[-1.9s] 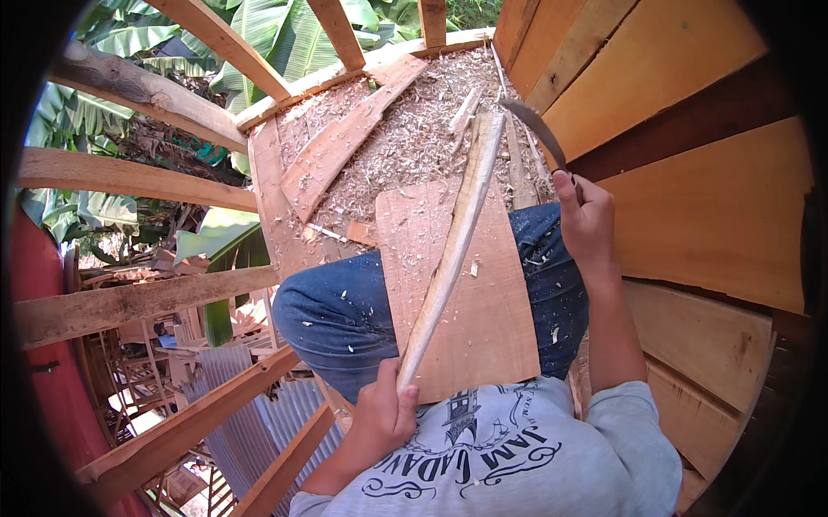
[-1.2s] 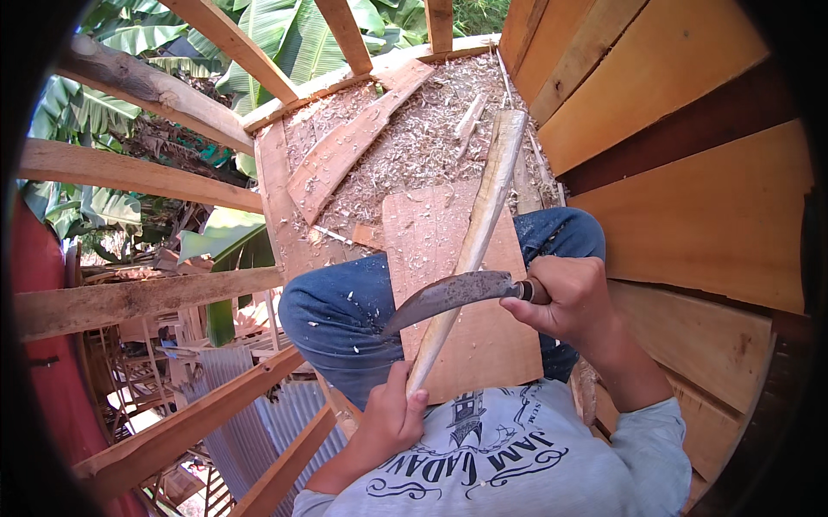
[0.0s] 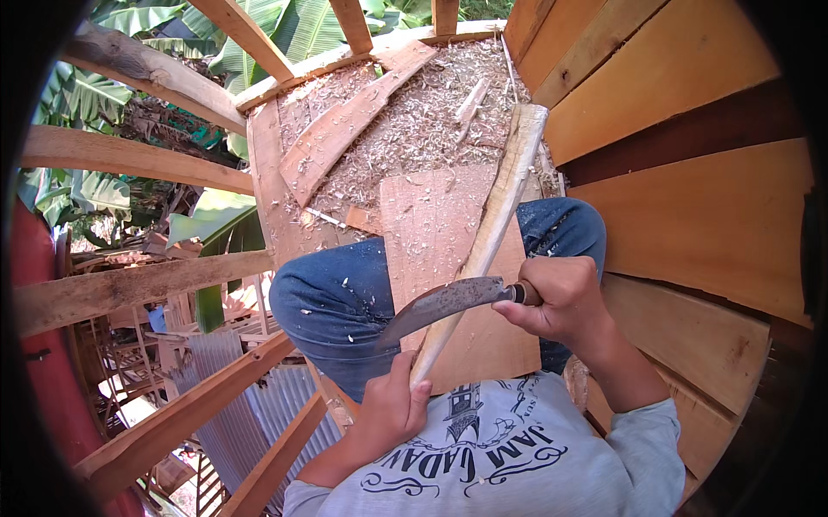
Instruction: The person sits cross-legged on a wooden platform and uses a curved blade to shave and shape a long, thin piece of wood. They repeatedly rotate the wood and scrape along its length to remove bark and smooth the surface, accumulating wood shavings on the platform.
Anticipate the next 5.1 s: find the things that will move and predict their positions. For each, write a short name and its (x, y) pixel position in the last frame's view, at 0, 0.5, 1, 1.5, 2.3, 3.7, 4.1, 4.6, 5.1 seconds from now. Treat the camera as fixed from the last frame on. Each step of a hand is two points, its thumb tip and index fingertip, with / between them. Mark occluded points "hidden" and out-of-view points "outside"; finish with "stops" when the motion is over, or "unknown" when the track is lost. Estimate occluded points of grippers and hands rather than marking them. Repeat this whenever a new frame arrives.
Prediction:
long thin wooden stick: (488, 243) (484, 241) (479, 240) (472, 238) (469, 233) (461, 237) (436, 232) (438, 218) (436, 227)
curved blade knife: (461, 295) (463, 288) (468, 274) (502, 191) (550, 141) (555, 178) (528, 204) (460, 225) (471, 183)
left hand: (426, 378)/(416, 353) (424, 374)/(414, 350) (423, 368)/(414, 346) (425, 360)/(417, 339) (425, 360)/(419, 341) (407, 350)/(403, 340) (389, 345)/(384, 334) stops
right hand: (510, 262)/(553, 267) (509, 249)/(546, 257) (510, 234)/(545, 241) (515, 219)/(546, 229) (546, 184)/(565, 199) (555, 215)/(558, 226) (533, 235)/(536, 237) (475, 235)/(517, 233) (484, 193)/(532, 196)

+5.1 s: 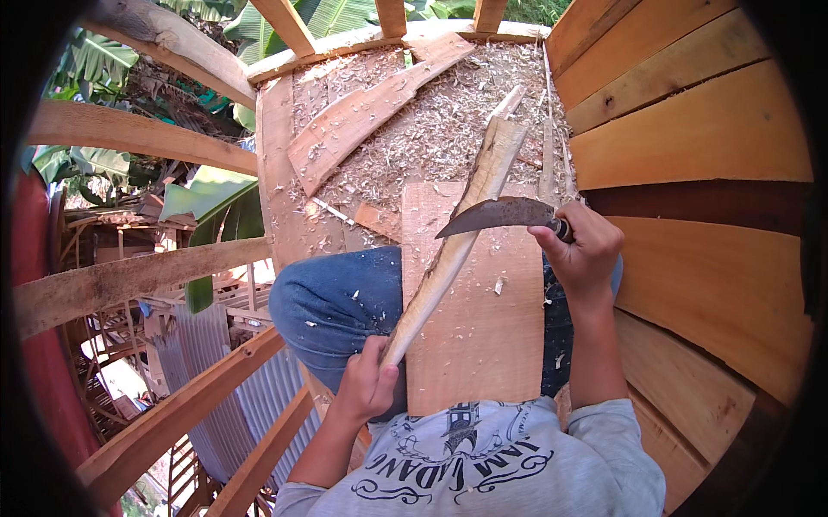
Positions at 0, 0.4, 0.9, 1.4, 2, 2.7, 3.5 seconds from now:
long thin wooden stick: (457, 246) (457, 247) (449, 247) (437, 236) (437, 229) (433, 223) (453, 230)
curved blade knife: (507, 212) (506, 213) (499, 210) (484, 190) (484, 172) (488, 142) (504, 141)
left hand: (395, 361)/(389, 346) (396, 363)/(390, 347) (396, 362)/(387, 347) (394, 353)/(387, 338) (396, 353)/(386, 338) (397, 346)/(387, 333) (405, 346)/(394, 332)
right hand: (520, 227)/(566, 235) (510, 242)/(549, 252) (505, 229)/(543, 235) (489, 223)/(534, 222) (475, 230)/(515, 228) (490, 187)/(527, 189) (502, 184)/(537, 193)

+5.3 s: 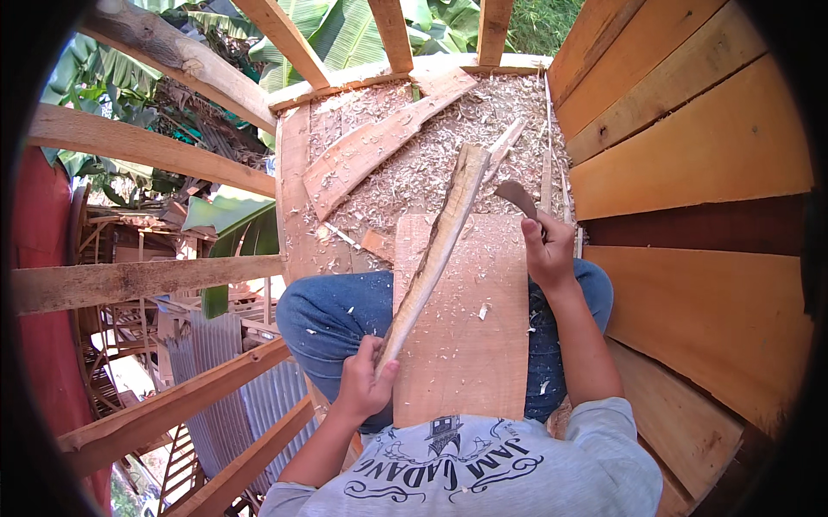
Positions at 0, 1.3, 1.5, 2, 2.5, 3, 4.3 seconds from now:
long thin wooden stick: (436, 258) (390, 284) (403, 289) (420, 286) (426, 304) (435, 302) (440, 307)
curved blade knife: (521, 199) (445, 261) (429, 260) (456, 261) (460, 287) (602, 196) (499, 259)
left hand: (395, 361)/(386, 350) (359, 358)/(379, 363) (370, 372)/(388, 377) (374, 403)/(391, 398) (378, 415)/(394, 414) (385, 431)/(397, 424) (393, 436)/(399, 425)
right hand: (520, 218)/(527, 235) (453, 281)/(491, 282) (444, 283)/(486, 285) (465, 279)/(522, 277) (469, 312)/(518, 310) (591, 226)/(602, 256) (502, 283)/(554, 285)

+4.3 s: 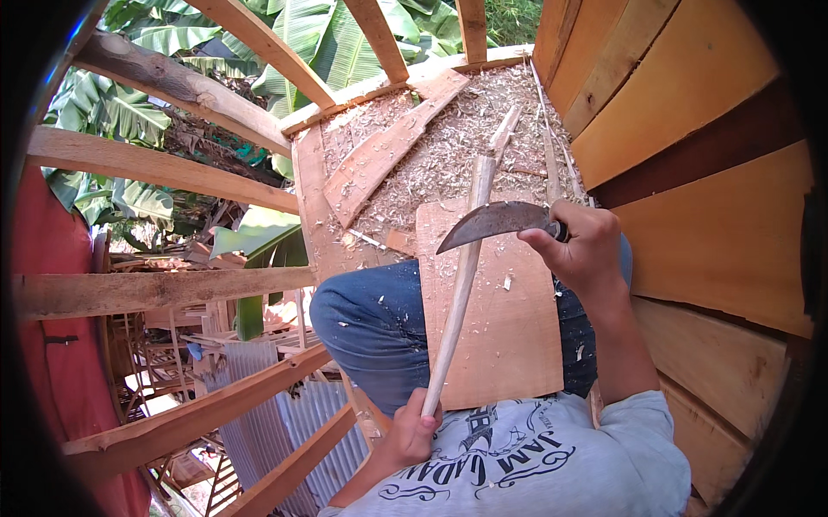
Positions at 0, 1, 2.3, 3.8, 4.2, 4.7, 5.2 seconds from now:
long thin wooden stick: (463, 282) (461, 269) (480, 293) (407, 284) (442, 284) (482, 255) (500, 245)
curved blade knife: (506, 217) (485, 292) (531, 232) (577, 313) (661, 260) (478, 306) (509, 283)
left hand: (431, 414)/(438, 407) (434, 405)/(424, 391) (455, 411)/(433, 400) (423, 392)/(413, 374) (436, 396)/(438, 375) (468, 376)/(461, 329) (486, 377)/(478, 362)
right hand: (511, 236)/(563, 236) (490, 315)/(547, 300) (537, 249)/(590, 248) (577, 345)/(591, 343) (609, 268)/(618, 288) (485, 325)/(531, 316) (507, 300)/(562, 279)

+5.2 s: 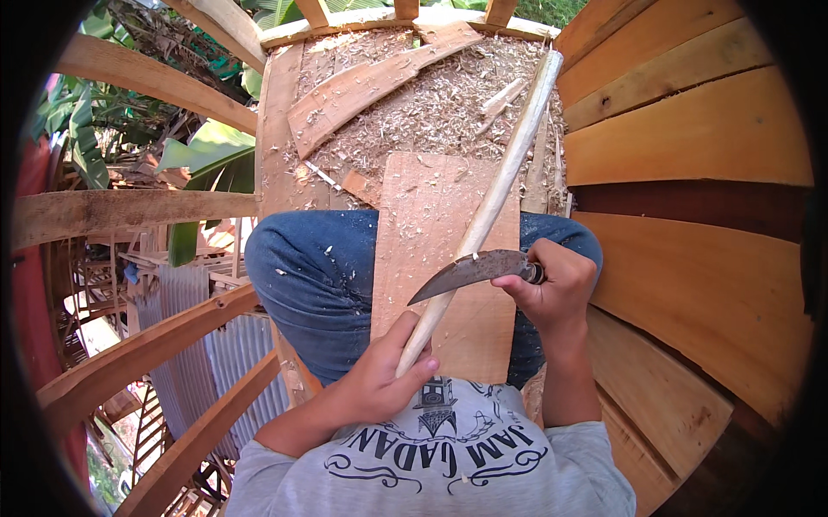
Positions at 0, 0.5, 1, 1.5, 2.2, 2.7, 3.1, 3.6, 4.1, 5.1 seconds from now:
long thin wooden stick: (481, 222) (461, 217) (480, 213) (449, 212) (486, 226) (476, 219) (464, 226) (462, 211) (452, 212) (462, 216)
curved blade knife: (481, 266) (639, 199) (478, 274) (559, 217) (541, 214) (477, 289) (672, 198) (485, 275) (490, 286) (474, 250)
left hand: (438, 365)/(431, 346) (420, 366)/(411, 351) (427, 362)/(418, 333) (407, 352)/(392, 333) (420, 372)/(405, 347) (423, 372)/(405, 344) (412, 376)/(393, 354) (411, 375)/(392, 344) (404, 362)/(384, 337) (395, 393)/(397, 373)
right hand: (477, 285)/(537, 276) (626, 213)/(620, 249) (475, 293)/(534, 279) (549, 237)/(570, 256) (531, 238)/(562, 261) (478, 313)/(536, 306) (663, 212)/(645, 252) (482, 294)/(559, 284) (495, 299)/(550, 301) (471, 282)/(532, 278)

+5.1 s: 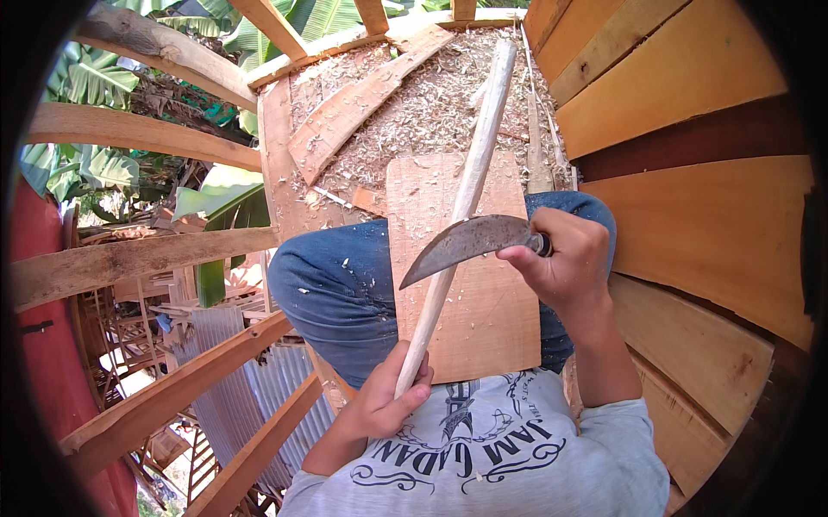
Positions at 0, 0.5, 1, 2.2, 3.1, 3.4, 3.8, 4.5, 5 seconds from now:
long thin wooden stick: (464, 207) (463, 216) (467, 218) (486, 222) (395, 224) (419, 231) (434, 224) (424, 222) (421, 220)
curved blade knife: (479, 235) (440, 294) (541, 138) (574, 101) (530, 185) (459, 195) (439, 211) (430, 206) (409, 247)
left hand: (426, 388)/(427, 369) (427, 383)/(421, 361) (425, 390)/(424, 370) (425, 386)/(423, 370) (379, 343)/(384, 336) (390, 340)/(391, 334) (393, 336)/(393, 332) (391, 332)/(394, 325) (386, 329)/(392, 324)
right hand: (480, 266)/(541, 253) (457, 289)/(504, 273) (517, 195)/(540, 206) (530, 171)/(537, 184) (519, 221)/(533, 247) (473, 219)/(512, 223) (452, 233)/(493, 231) (445, 219)/(480, 214) (433, 247)/(459, 236)

